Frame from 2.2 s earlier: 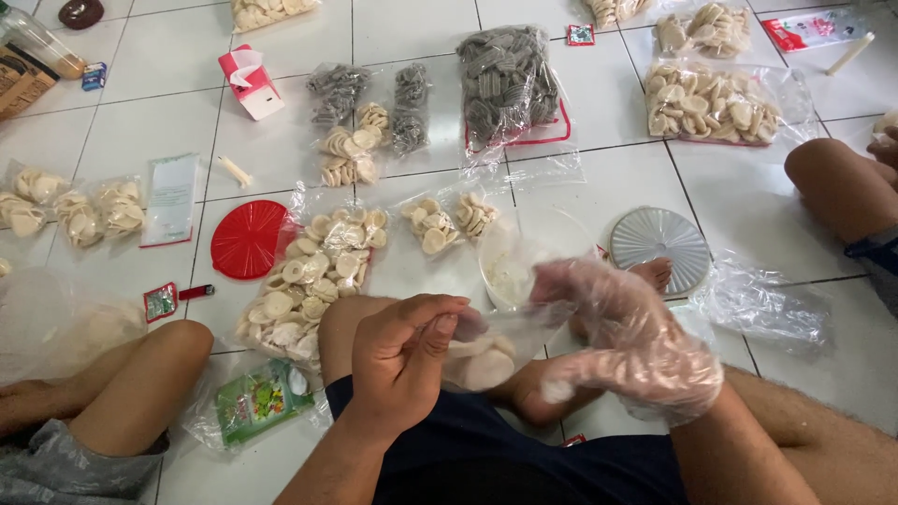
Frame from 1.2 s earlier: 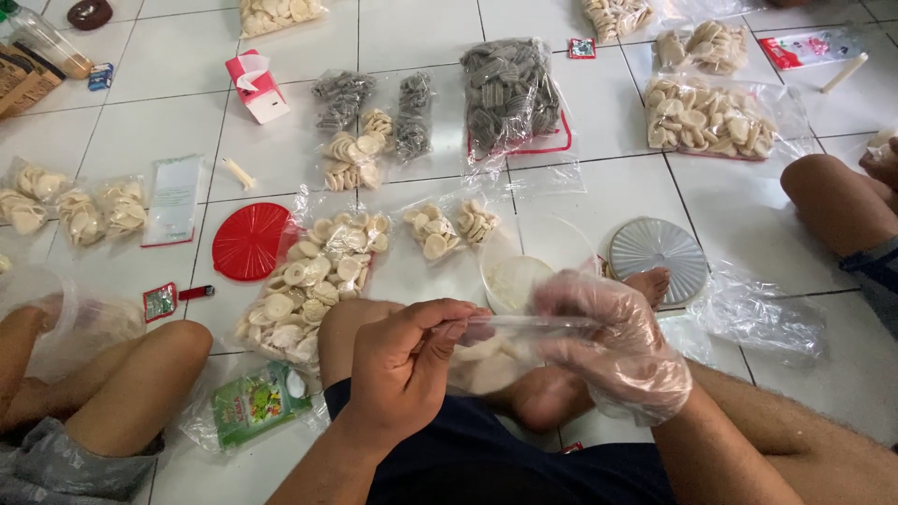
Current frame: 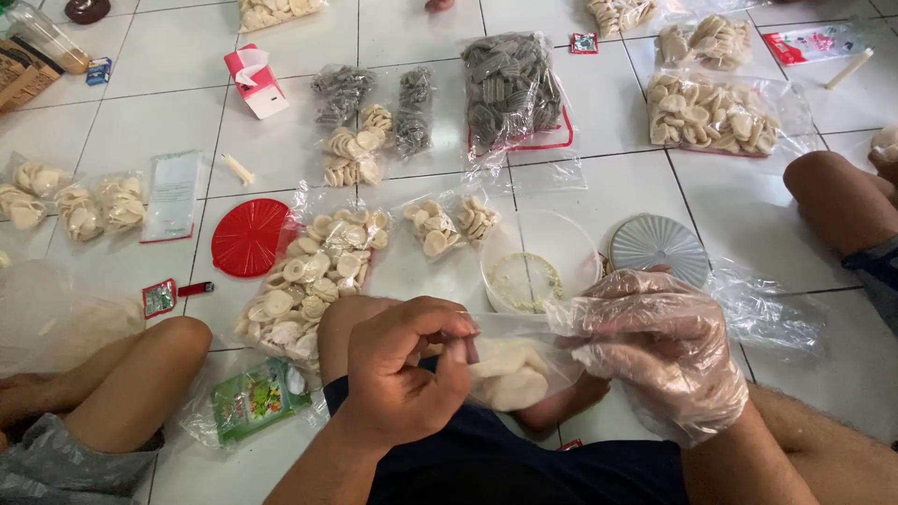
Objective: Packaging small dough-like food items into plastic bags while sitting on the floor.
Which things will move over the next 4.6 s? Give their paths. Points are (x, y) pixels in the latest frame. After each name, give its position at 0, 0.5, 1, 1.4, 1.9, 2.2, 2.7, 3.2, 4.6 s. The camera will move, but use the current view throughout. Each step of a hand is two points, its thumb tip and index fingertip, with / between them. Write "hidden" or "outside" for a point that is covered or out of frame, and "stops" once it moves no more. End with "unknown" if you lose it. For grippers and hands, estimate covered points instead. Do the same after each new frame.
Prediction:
small clear bag of round crackers: (511, 368) (508, 345) (511, 380) (512, 343) (505, 363) (516, 367) (521, 332) (522, 353) (484, 185)
left hand: (467, 349)/(466, 335) (467, 331)/(481, 322) (469, 351)/(476, 345) (480, 333)/(478, 307) (466, 336)/(470, 331) (474, 354)/(473, 340) (474, 319)/(480, 316) (471, 333)/(484, 320) (457, 134)/(456, 140)
right hand: (596, 362)/(593, 339) (587, 333)/(589, 314) (598, 379)/(603, 365) (586, 338)/(588, 304) (597, 347)/(596, 333) (589, 365)/(596, 354) (579, 333)/(592, 301) (594, 342)/(605, 333) (525, 137)/(517, 137)

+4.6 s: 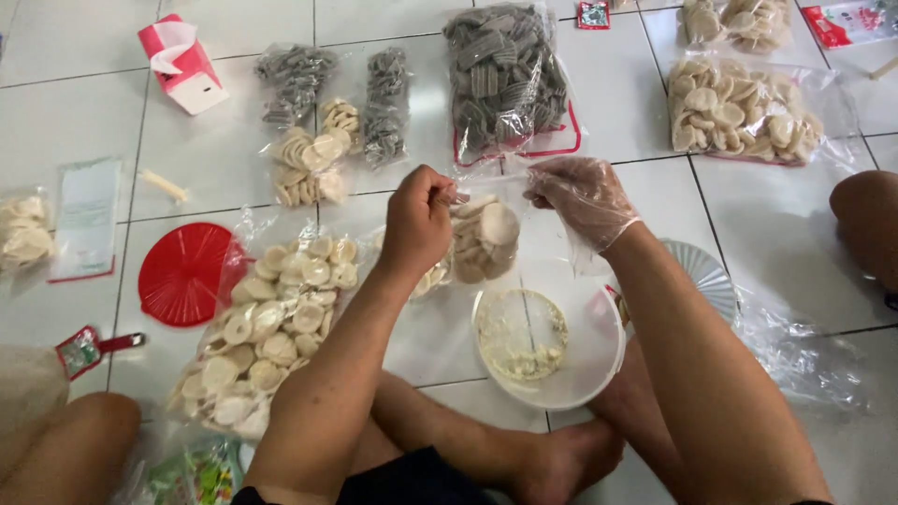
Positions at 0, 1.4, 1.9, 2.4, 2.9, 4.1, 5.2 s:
small clear bag of round crackers: (485, 234) (508, 218) (507, 228) stops
clear round plastic tub: (547, 334) (576, 316) (588, 271) (583, 273) (600, 286) (605, 253) (605, 253)
left hand: (453, 182)/(452, 188) (472, 188)/(467, 178) (279, 333)/(268, 306) (186, 488)/(172, 455) (235, 468)/(222, 438) (214, 503)/(179, 484) (185, 275)/(155, 273)
right hand: (539, 182)/(527, 179) (624, 277)/(618, 261) (657, 291)/(652, 268) (665, 250)/(698, 240) (637, 250)/(663, 232) (561, 330)/(563, 291) (343, 233)/(353, 212)

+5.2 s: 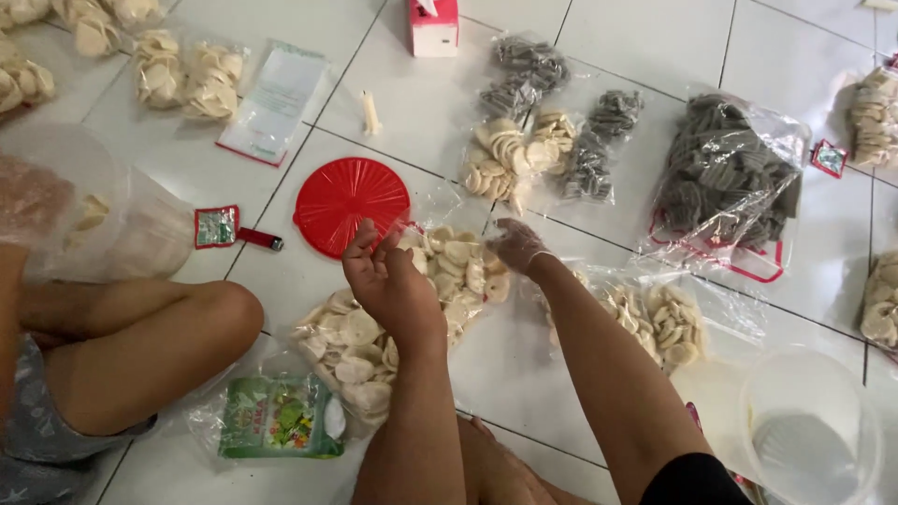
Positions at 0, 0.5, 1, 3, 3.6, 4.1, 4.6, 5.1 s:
large red-printed bag of round crackers: (393, 309) (441, 316) (528, 356) (493, 395) (512, 408) (506, 405) (506, 406) (460, 376)
left hand: (403, 252)/(379, 236) (452, 274)/(444, 253) (534, 387)/(502, 309) (493, 425)/(490, 421) (515, 419)/(511, 414) (506, 416)/(507, 407) (509, 421)/(509, 410) (412, 321)/(405, 326)
right hand: (484, 242)/(496, 224) (505, 260)/(501, 248) (527, 457)/(524, 452) (480, 360)/(473, 355) (488, 367)/(484, 369) (485, 372)/(478, 365) (499, 401)/(497, 382) (787, 486)/(842, 499)

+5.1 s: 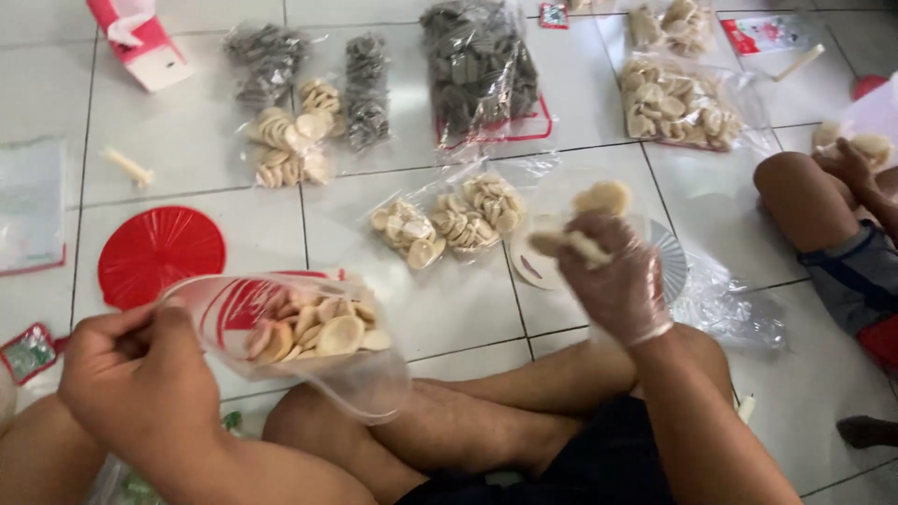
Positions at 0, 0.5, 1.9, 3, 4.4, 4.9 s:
small clear bag of round crackers: (407, 233) (407, 233) (407, 233) (407, 233) (374, 199) (385, 222)
small clear bag of round crackers: (460, 223) (460, 223) (460, 223) (452, 221) (439, 220) (439, 220)
large red-printed bag of round crackers: (302, 334) (301, 326) (303, 331) (291, 325) (282, 312) (277, 308)
handful of pale round crackers: (586, 224) (624, 228) (573, 241) (427, 244) (347, 216) (478, 161)
left hand: (163, 307)/(157, 316) (164, 291)/(154, 298) (180, 290)/(171, 298) (149, 304)/(135, 312) (159, 301)/(140, 310) (161, 296)/(141, 305)
right hand: (540, 254)/(570, 239) (609, 240)/(621, 231) (555, 262)/(570, 243) (414, 251)/(416, 246) (341, 237)/(333, 214) (466, 171)/(469, 163)

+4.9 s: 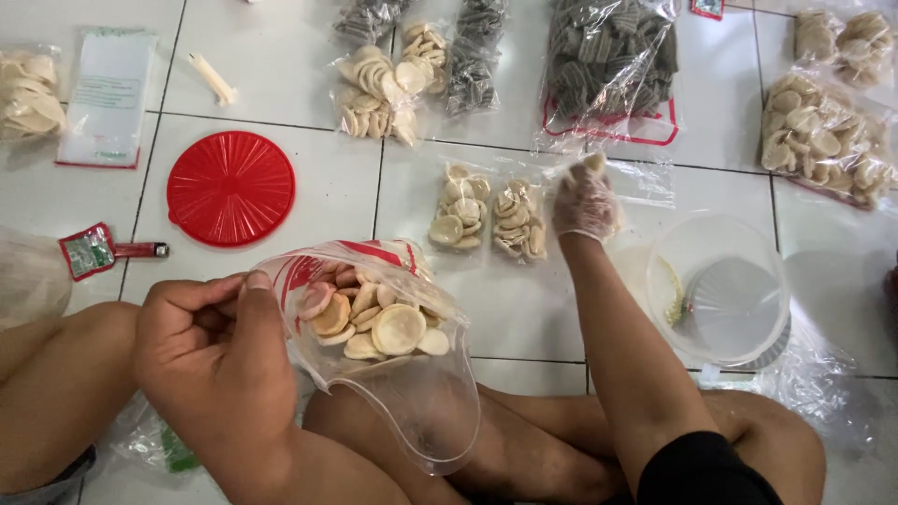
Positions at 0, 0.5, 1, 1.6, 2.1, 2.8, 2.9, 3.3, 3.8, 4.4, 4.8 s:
small clear bag of round crackers: (595, 203) (577, 207) (583, 224) stops
large red-printed bag of round crackers: (372, 323) (385, 325) (401, 324) (403, 325) (404, 323) (448, 341) (452, 339) (405, 356) (411, 349) (415, 349) (438, 346)
handful of pale round crackers: (586, 170) (586, 197) (738, 273) (756, 305) (677, 310) stops
left hand: (257, 284)/(237, 294) (261, 287)/(242, 296) (272, 283)/(259, 291) (282, 284)/(270, 279) (283, 281)/(270, 277) (380, 316)/(370, 313) (390, 329)/(382, 327) (344, 351)/(336, 356) (385, 369)/(381, 359) (364, 338)/(358, 332) (363, 308)/(347, 312)
right hand: (572, 178)/(576, 169) (572, 199)/(588, 198) (710, 296)/(703, 278) (752, 316)/(763, 287) (761, 297)/(777, 286) (600, 442)/(586, 421) (506, 466)/(486, 415) (417, 343)/(405, 346) (387, 333)/(384, 333) (452, 395)/(447, 370) (745, 308)/(748, 280)

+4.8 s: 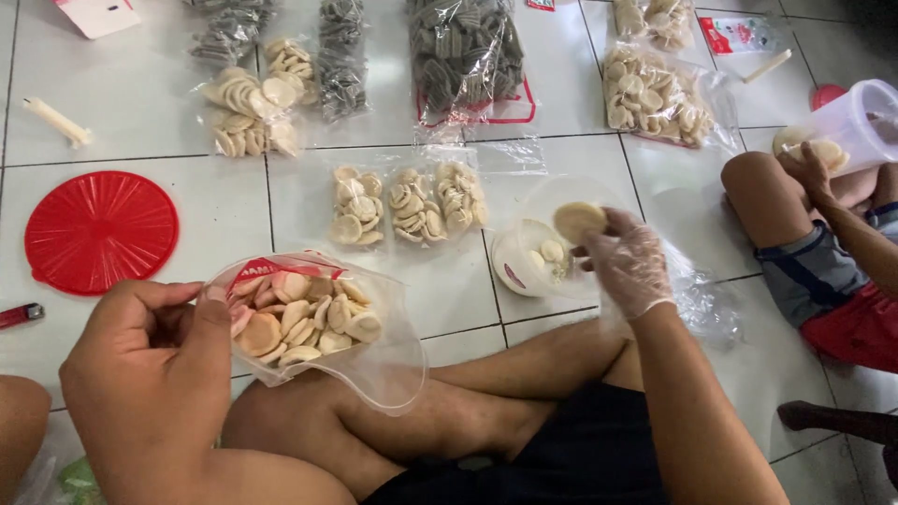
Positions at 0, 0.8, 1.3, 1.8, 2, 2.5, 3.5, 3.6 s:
large red-printed bag of round crackers: (309, 323) (308, 325) (293, 318) (300, 315) (307, 317) (339, 327) (359, 328) (360, 327)
handful of pale round crackers: (579, 222) (529, 230) stops
pale round cracker: hidden hidden hidden hidden hidden hidden (594, 218) (547, 245)
left hand: (214, 299)/(194, 307) (218, 314)/(202, 314) (253, 339)/(244, 336) (264, 335)/(253, 331) (276, 338)/(266, 337) (321, 352)/(313, 348) (286, 321)/(263, 329) (287, 321)/(260, 330)
right hand: (587, 234)/(587, 211) (450, 347)/(431, 321) (282, 336)/(279, 334) (299, 320)/(300, 323) (318, 325)/(318, 330) (340, 371)/(346, 360) (628, 219)/(640, 215) (628, 215)/(642, 209)

